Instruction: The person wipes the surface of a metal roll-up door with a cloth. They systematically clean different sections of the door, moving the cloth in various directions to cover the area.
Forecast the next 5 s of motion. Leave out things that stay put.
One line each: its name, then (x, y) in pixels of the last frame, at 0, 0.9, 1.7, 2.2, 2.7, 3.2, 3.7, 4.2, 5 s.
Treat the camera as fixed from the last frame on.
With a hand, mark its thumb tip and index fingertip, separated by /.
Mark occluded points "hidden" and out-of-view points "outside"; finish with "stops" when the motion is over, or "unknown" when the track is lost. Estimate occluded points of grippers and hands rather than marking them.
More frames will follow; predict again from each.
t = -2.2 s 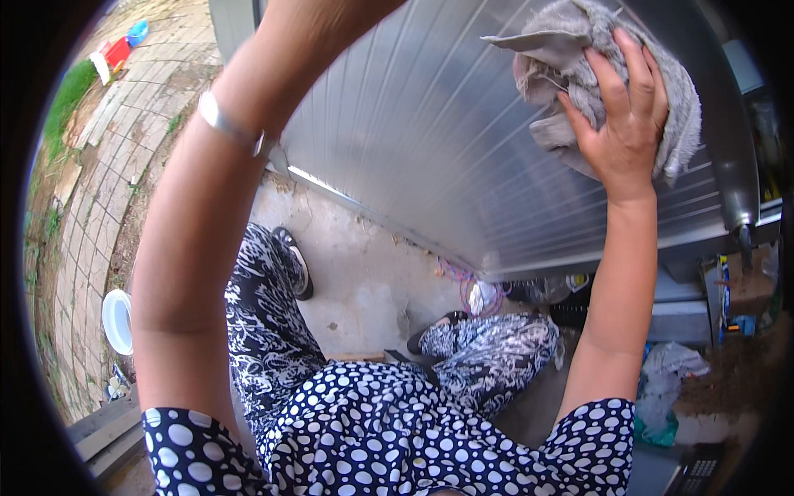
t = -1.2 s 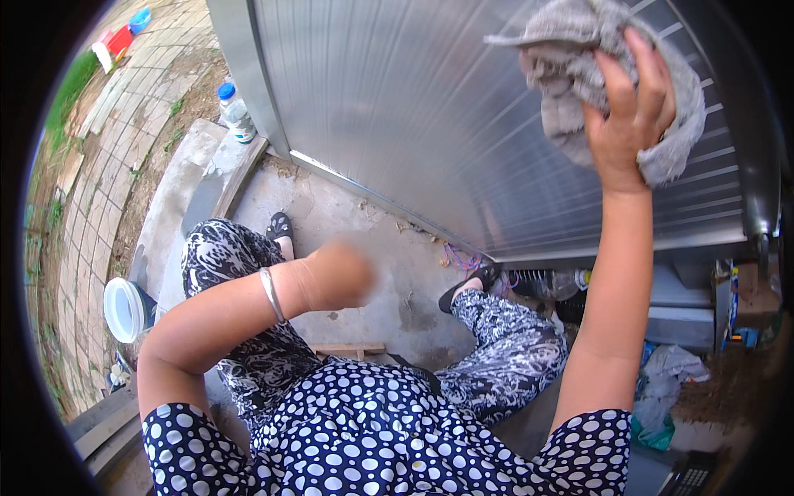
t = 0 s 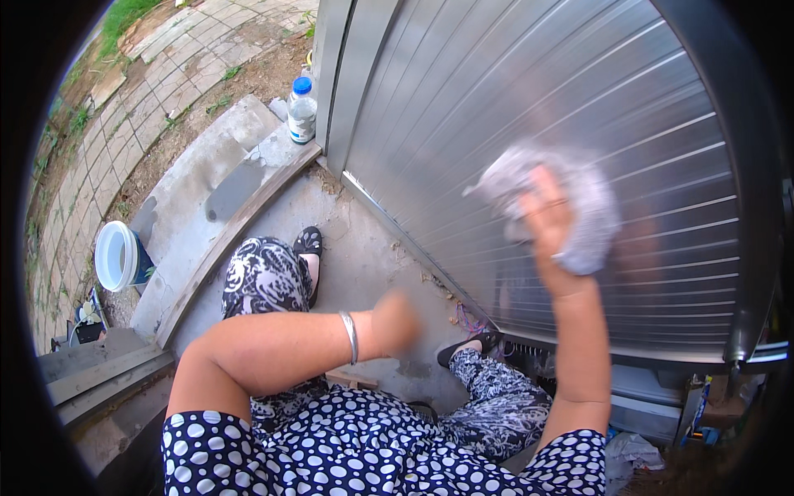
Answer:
gray cleaning cloth: (552, 205) (442, 227) (602, 164) (520, 139) (413, 220) (430, 197) (647, 84) (421, 162) (434, 157)
left hand: (418, 334)/(425, 326) (393, 364)/(401, 349) (399, 342)/(401, 335) (395, 352)/(403, 340) (399, 369)/(408, 352) (400, 360)/(410, 345) (405, 345)/(410, 332) (403, 361)/(410, 345) (407, 351)/(412, 336)
right hand: (534, 207)/(525, 191) (413, 230)/(413, 212) (593, 167)/(575, 134) (508, 141)/(489, 121) (389, 223)/(388, 206) (411, 206)/(404, 189) (644, 79)/(617, 27) (397, 171)/(389, 157) (416, 162)/(411, 144)

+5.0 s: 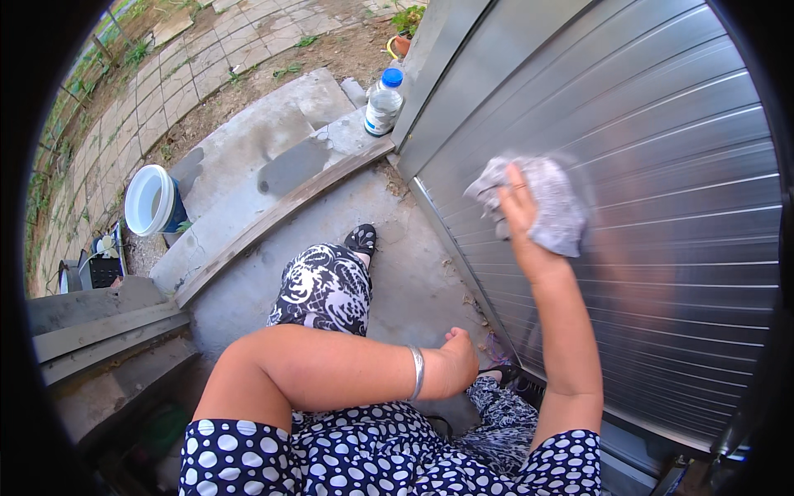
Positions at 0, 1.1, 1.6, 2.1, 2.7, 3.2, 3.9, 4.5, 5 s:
gray cleaning cloth: (533, 202) (462, 198) (485, 210) (735, 169) (473, 168) (448, 212) (733, 235) (513, 230) (469, 257)
left hand: (448, 377)/(455, 363) (442, 383)/(451, 366) (444, 380)/(454, 364) (444, 369)/(453, 353) (440, 384)/(448, 369) (436, 373)/(444, 356) (446, 359)/(451, 345) (443, 376)/(452, 362) (438, 378)/(448, 364)
right hand: (515, 201)/(514, 181) (439, 194)/(441, 176) (463, 207)/(470, 189) (746, 161)/(733, 106) (444, 161)/(448, 149) (428, 206)/(432, 191) (726, 226)/(736, 190) (489, 224)/(486, 205) (452, 249)/(454, 237)

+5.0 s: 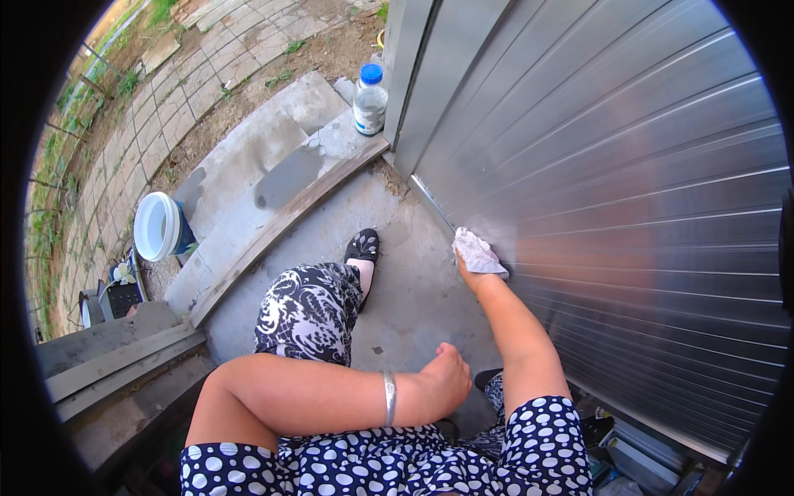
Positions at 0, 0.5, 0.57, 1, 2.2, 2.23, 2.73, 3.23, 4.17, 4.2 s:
gray cleaning cloth: (479, 253) (597, 287) (644, 298) (657, 301) (596, 317) (614, 321) (659, 326) (521, 302) (705, 382) (721, 397)
left hand: (445, 389)/(455, 373) (454, 370)/(460, 360) (453, 366)/(457, 357) (446, 366)/(450, 358) (449, 369)/(451, 362) (448, 367)/(450, 360) (444, 365)/(446, 358) (443, 385)/(452, 373) (437, 359)/(439, 352) (438, 358)/(440, 352)
right hand: (460, 247)/(462, 234) (580, 282)/(584, 253) (632, 293)/(636, 262) (647, 296)/(643, 278) (582, 315)/(582, 295) (604, 320)/(603, 301) (648, 322)/(651, 310) (500, 300)/(497, 281) (693, 369)/(708, 356) (710, 380)/(728, 376)

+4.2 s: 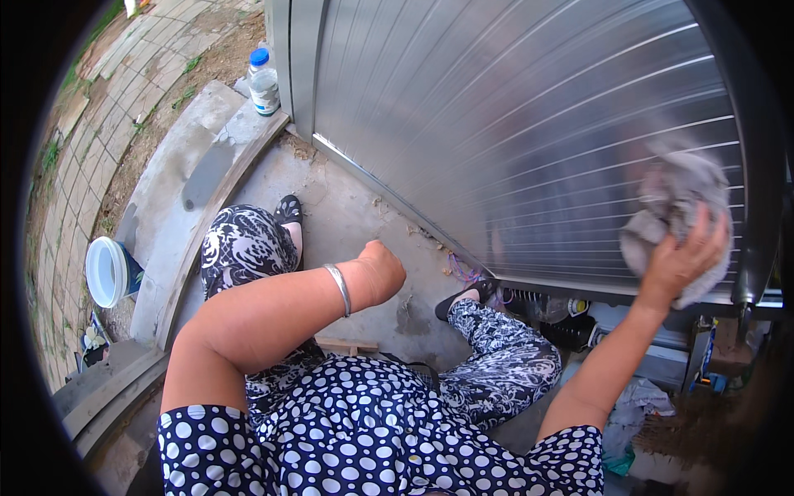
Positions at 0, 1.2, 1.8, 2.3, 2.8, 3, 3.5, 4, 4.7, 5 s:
gray cleaning cloth: (680, 223) (421, 233) (519, 241) (479, 243) (495, 257) (482, 244) (653, 248) (609, 153) (445, 234) (473, 235)
left hand: (378, 284)/(379, 279) (397, 302)/(400, 293) (444, 302)/(441, 277) (471, 218)/(474, 197) (466, 280)/(501, 266) (455, 255)/(475, 245) (458, 235)/(464, 216) (445, 288)/(451, 276) (436, 329)/(441, 315) (437, 323)/(438, 311)
right hand: (660, 214)/(675, 198) (441, 224)/(436, 215) (553, 243)/(543, 223) (490, 254)/(494, 228) (506, 240)/(493, 217) (517, 250)/(486, 220) (646, 239)/(685, 247) (605, 174)/(621, 160) (439, 249)/(429, 234) (464, 243)/(458, 232)

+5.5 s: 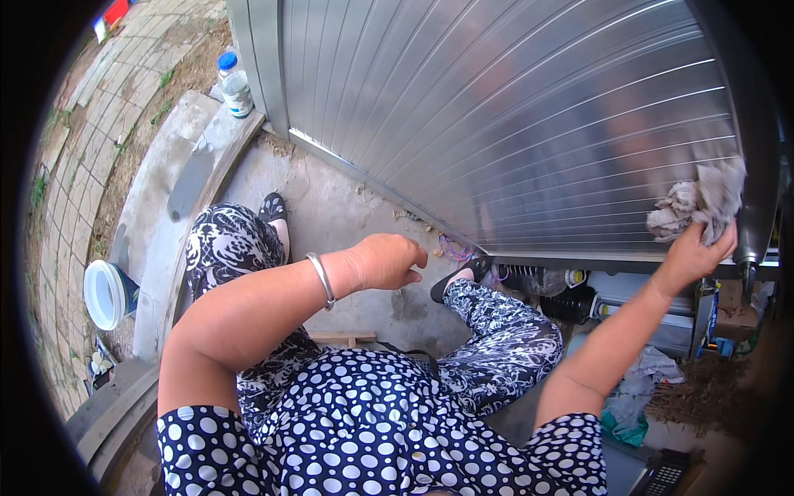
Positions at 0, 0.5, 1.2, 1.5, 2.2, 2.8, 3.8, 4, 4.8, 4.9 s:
gray cleaning cloth: (700, 203) (504, 225) (431, 218) (485, 212) (540, 229) (433, 236) (636, 237) (584, 238) (447, 250) (451, 248)
left hand: (416, 280)/(418, 267) (425, 309)/(429, 294) (430, 310)/(435, 295) (424, 287)/(429, 273) (417, 300)/(418, 286) (425, 318)/(422, 302) (417, 288)/(419, 273) (418, 291)/(421, 276) (420, 308)/(420, 292) (420, 307)/(421, 291)
right hand: (699, 215)/(722, 208) (503, 217)/(502, 208) (442, 219)/(434, 208) (512, 213)/(498, 199) (552, 224)/(549, 214) (442, 233)/(437, 229) (659, 231)/(657, 219) (604, 235)/(608, 226) (460, 241)/(454, 239) (467, 241)/(460, 238)

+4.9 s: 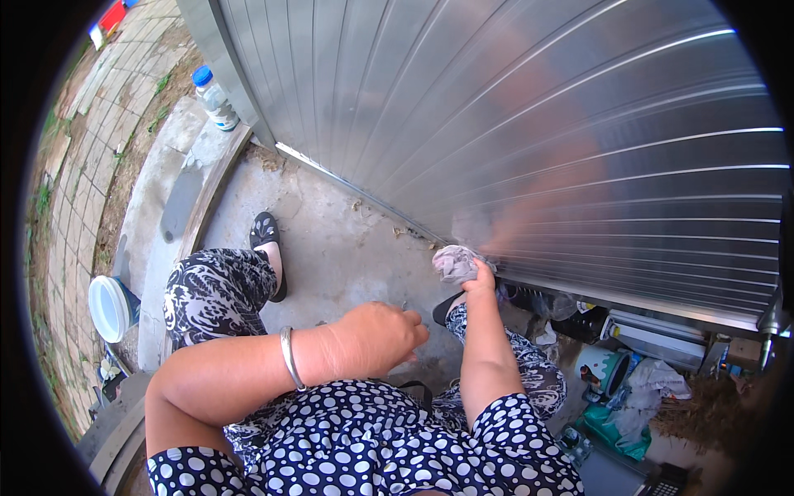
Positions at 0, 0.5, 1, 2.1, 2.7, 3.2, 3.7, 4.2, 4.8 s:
gray cleaning cloth: (459, 263) (595, 283) (577, 274) (507, 270) (655, 284) (506, 274) (479, 273) (583, 281) (644, 286)
left hand: (410, 358)/(411, 340) (410, 333)/(415, 314) (406, 340)/(413, 320) (405, 363)/(404, 345) (401, 345)/(407, 327) (402, 362)/(403, 342) (398, 359)/(399, 339) (393, 326)/(399, 308) (389, 331)/(396, 312)
right hand: (475, 256)/(469, 253) (622, 277)/(628, 268) (601, 277)/(600, 271) (529, 267)/(521, 254) (681, 297)/(681, 279) (529, 277)/(523, 260) (495, 269)/(488, 259) (605, 280)/(614, 277) (667, 290)/(668, 287)

